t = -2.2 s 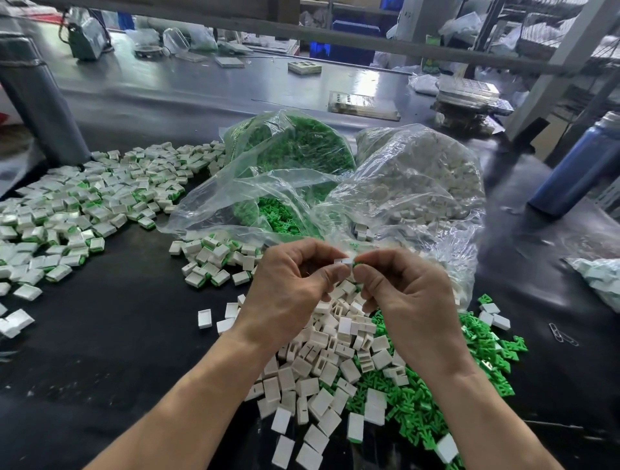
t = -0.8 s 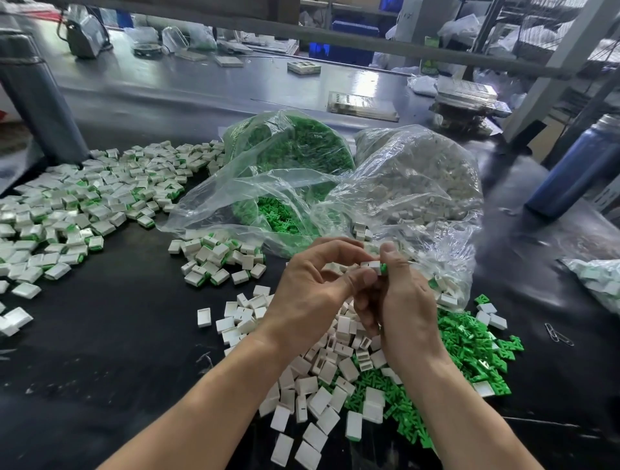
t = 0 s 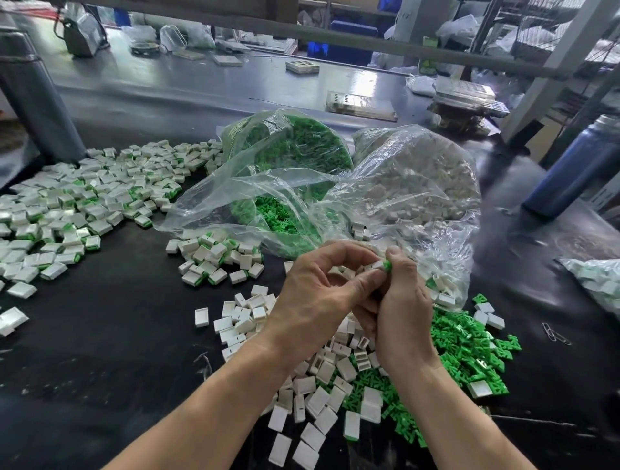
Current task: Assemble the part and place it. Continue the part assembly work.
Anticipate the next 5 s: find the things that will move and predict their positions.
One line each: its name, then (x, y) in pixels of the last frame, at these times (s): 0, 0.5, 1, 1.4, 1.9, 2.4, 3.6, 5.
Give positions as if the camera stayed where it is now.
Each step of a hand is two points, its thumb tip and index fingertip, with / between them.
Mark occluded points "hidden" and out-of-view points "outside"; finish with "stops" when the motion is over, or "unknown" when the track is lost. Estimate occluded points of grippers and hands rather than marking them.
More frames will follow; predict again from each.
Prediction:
white plastic housing: (376, 266) (372, 268) (372, 266) (367, 264) (343, 258) hidden hidden hidden
green plastic clip: (387, 265) (380, 267) (380, 266) (376, 264) (350, 257) hidden hidden hidden
left hand: (379, 274)/(377, 268) (376, 277)/(378, 271) (376, 275)/(378, 270) (373, 273)/(370, 267) (351, 267)/(349, 259) (317, 259)/(318, 249) (270, 250)/(262, 256) (295, 258)/(297, 243)
right hand: (391, 244)/(343, 258) (385, 252)/(341, 252) (384, 251)/(342, 250) (392, 241)/(350, 280) (355, 263)/(352, 257) (362, 265)/(361, 262) (378, 294)/(382, 300) (366, 299)/(377, 299)

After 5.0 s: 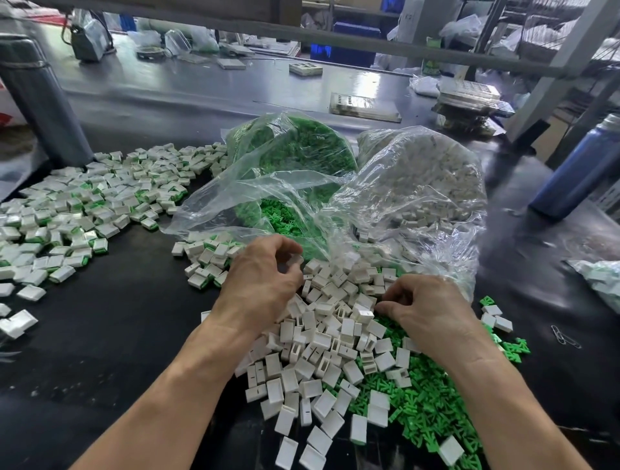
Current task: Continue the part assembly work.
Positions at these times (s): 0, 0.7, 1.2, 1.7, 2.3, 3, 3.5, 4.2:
white plastic housing: hidden (328, 261) (337, 255) (347, 258) (349, 268) (347, 276) (348, 269) (377, 282)
green plastic clip: hidden (368, 263) (359, 261) (360, 259) (357, 273) (357, 272) (357, 271) (388, 282)
left hand: (300, 260)/(302, 245) (335, 271)/(338, 250) (344, 264)/(345, 246) (351, 261)/(348, 247) (349, 273)/(346, 263) (344, 282)/(349, 274) (347, 273)/(350, 266) (384, 292)/(381, 281)
right hand: (371, 301)/(383, 302) (373, 272)/(372, 259) (368, 271)/(361, 261) (370, 268)/(364, 260) (358, 281)/(360, 271) (355, 284)/(353, 277) (362, 274)/(358, 267) (389, 245)/(350, 268)

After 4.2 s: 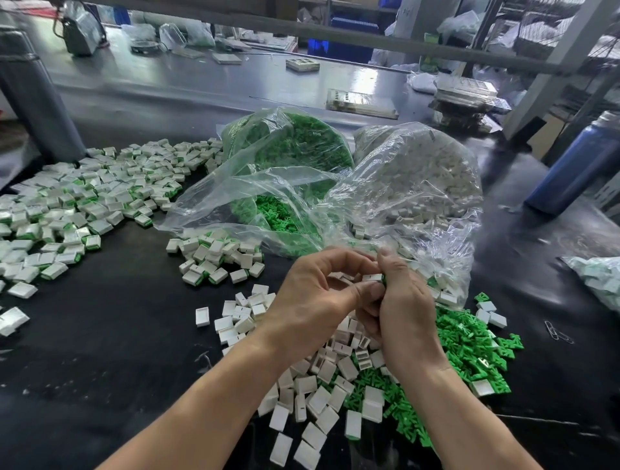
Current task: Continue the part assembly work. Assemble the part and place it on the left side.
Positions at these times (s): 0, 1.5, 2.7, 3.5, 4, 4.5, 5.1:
white plastic housing: (372, 278) (360, 265) hidden hidden hidden hidden hidden
green plastic clip: (383, 279) (369, 266) hidden hidden hidden hidden hidden
left hand: (379, 288)/(376, 278) (365, 274)/(362, 265) (250, 239)/(248, 234) (292, 251)/(286, 251) (315, 275)/(307, 263) (313, 277)/(299, 267) (304, 269)/(299, 261)
right hand: (384, 241)/(345, 265) (391, 238)/(353, 283) (379, 270)/(387, 287) (371, 307)/(373, 307) (375, 307)/(381, 310) (380, 292)/(381, 295) (385, 268)/(373, 260)

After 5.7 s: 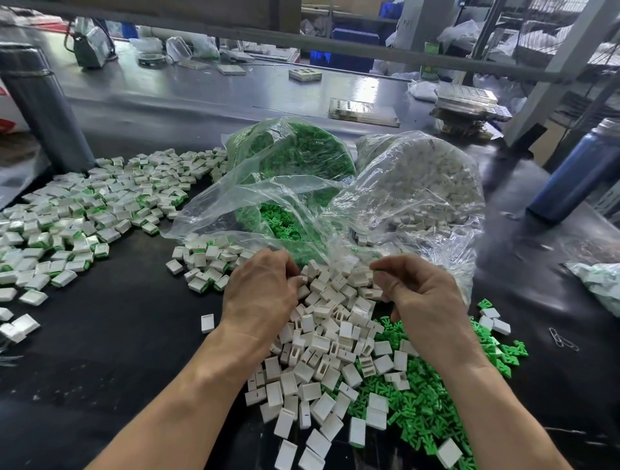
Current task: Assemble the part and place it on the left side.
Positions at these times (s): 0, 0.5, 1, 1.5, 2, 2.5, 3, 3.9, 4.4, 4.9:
white plastic housing: hidden (332, 269) (334, 266) (348, 273) (349, 271) (350, 269) (354, 264) (348, 261) (377, 275) (379, 273)
green plastic clip: hidden (365, 270) (367, 265) (358, 267) (358, 271) (361, 270) (365, 264) (358, 262) (387, 276) (387, 273)
left hand: (304, 272)/(297, 267) (339, 275)/(335, 265) (342, 274)/(342, 265) (350, 285)/(353, 276) (350, 283)/(352, 272) (350, 275)/(355, 264) (360, 272)/(365, 265) (350, 267)/(349, 260) (379, 280)/(379, 276) (382, 279)/(382, 274)
right hand: (377, 276)/(373, 266) (377, 272)/(371, 264) (377, 267)/(371, 258) (368, 274)/(363, 265) (363, 280)/(362, 269) (366, 276)/(362, 273) (371, 269)/(361, 269) (370, 268)/(361, 257) (394, 241)/(353, 277) (391, 248)/(350, 258)

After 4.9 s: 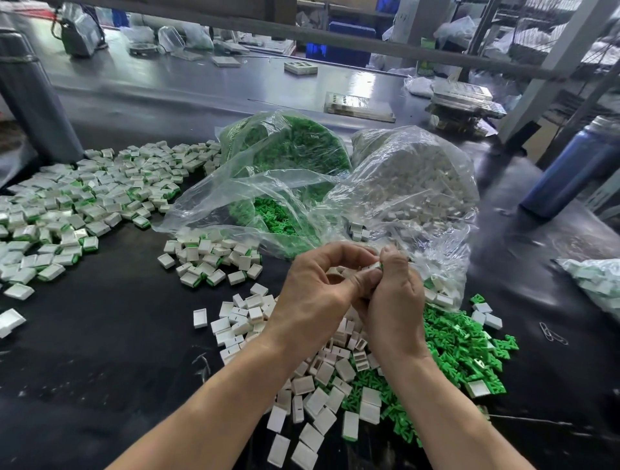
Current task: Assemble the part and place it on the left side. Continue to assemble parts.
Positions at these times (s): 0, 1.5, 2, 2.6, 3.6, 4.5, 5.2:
white plastic housing: (373, 267) (342, 261) hidden hidden hidden hidden hidden
green plastic clip: (382, 267) (349, 261) hidden hidden hidden hidden hidden
left hand: (376, 274)/(376, 268) (345, 267)/(340, 259) (246, 240)/(242, 237) (258, 249)/(252, 246) (293, 263)/(303, 256) (304, 272)/(301, 265) (303, 271)/(300, 261)
right hand: (385, 243)/(344, 252) (353, 262)/(351, 261) (361, 267)/(355, 269) (361, 269)/(357, 277) (367, 276)/(370, 289) (395, 286)/(402, 300) (367, 309)/(373, 293)

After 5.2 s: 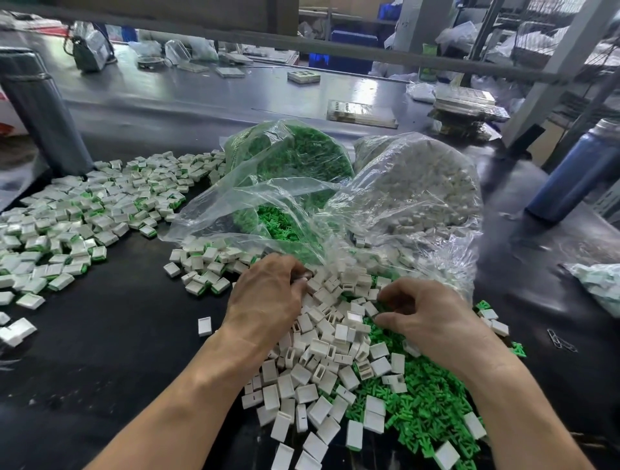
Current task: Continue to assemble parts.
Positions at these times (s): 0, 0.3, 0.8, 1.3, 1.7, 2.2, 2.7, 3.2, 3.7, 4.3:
white plastic housing: hidden (302, 273) (309, 261) (316, 257) (315, 260) (338, 266) (345, 265) (340, 266) stops
left hand: (306, 278)/(303, 268) (304, 270)/(299, 260) (307, 262)/(311, 253) (316, 260)/(311, 253) (321, 268)/(319, 249) (342, 276)/(343, 256) (346, 276)/(347, 258) (347, 275)/(342, 258) (344, 274)/(340, 257) (342, 278)/(338, 265)
right hand: (370, 316)/(376, 300) (380, 317)/(380, 308) (371, 316)/(375, 310) (373, 313)/(377, 309) (381, 317)/(375, 305) (363, 279)/(365, 263) (352, 284)/(352, 269) (369, 270)/(366, 260) (366, 272)/(362, 265) (354, 279)/(354, 271)

